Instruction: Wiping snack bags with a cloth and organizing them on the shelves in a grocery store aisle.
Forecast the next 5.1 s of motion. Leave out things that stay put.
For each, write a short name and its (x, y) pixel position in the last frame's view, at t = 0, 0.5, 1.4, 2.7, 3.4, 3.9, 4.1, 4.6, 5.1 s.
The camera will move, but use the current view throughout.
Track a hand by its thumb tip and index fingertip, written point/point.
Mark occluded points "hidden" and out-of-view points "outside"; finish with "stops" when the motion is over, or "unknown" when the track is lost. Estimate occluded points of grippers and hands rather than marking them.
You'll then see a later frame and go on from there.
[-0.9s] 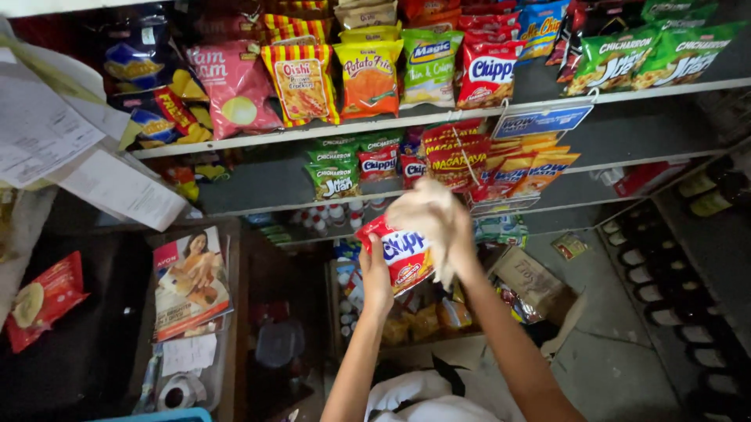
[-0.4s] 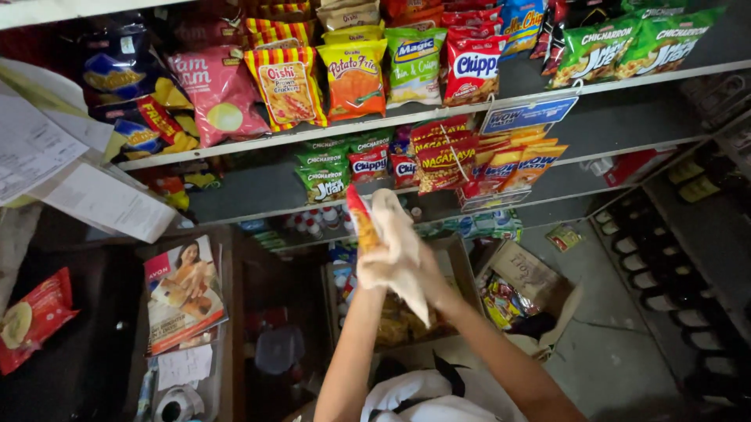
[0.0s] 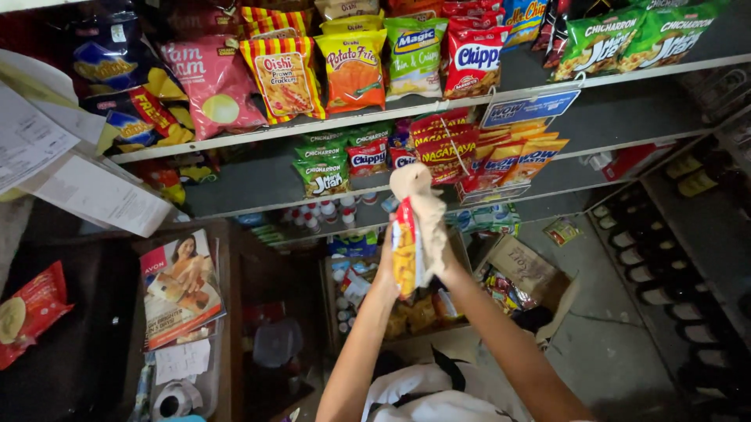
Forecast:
red Chippy snack bag: (404, 246) (375, 246) (358, 226) (376, 197) (406, 144) (585, 52) (588, 44) (565, 47) (565, 31)
beige cloth: (422, 217) (396, 253) (394, 232) (408, 210) (448, 130) (453, 139) stops
left hand: (397, 221)/(419, 217) (411, 225)/(414, 220) (363, 230)/(365, 220) (354, 199)/(382, 185) (402, 151)/(392, 139) (543, 97)/(523, 73) (564, 87)/(554, 68) (564, 81)/(547, 55) (553, 74)/(550, 48)
right hand: (447, 243)/(411, 207) (403, 243)/(405, 224) (394, 229)/(401, 189) (406, 213)/(405, 192) (457, 123)/(455, 107) (580, 86)/(584, 87) (592, 71)/(598, 80) (574, 66)/(585, 58) (545, 73)/(569, 41)

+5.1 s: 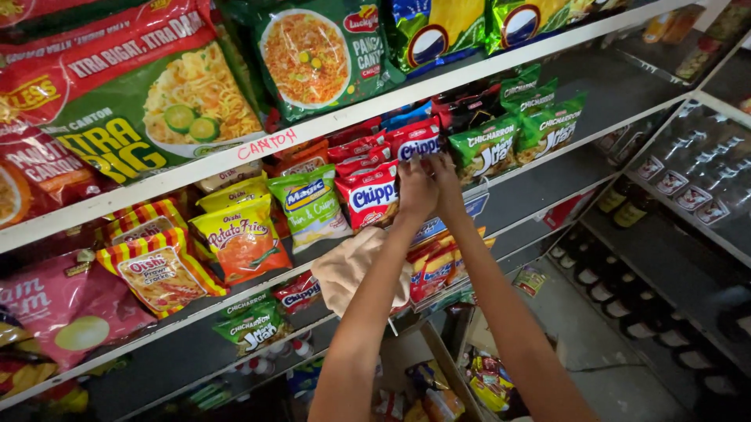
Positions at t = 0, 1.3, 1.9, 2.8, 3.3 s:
red Chippy snack bag: (418, 147) (381, 170) stops
beige cloth: (354, 272) (354, 272) (335, 284) (281, 412) (340, 354)
red Chippy snack bag: (298, 293) (292, 308) (314, 339) (306, 386) (328, 396)
left hand: (428, 175)/(416, 153) (272, 337)/(252, 325) (278, 356)/(283, 344) (270, 417)/(305, 378) outside/(272, 409)
right hand: (416, 185)/(426, 153) (276, 320)/(263, 309) (315, 291)/(329, 250) outside (329, 354)/(328, 346)

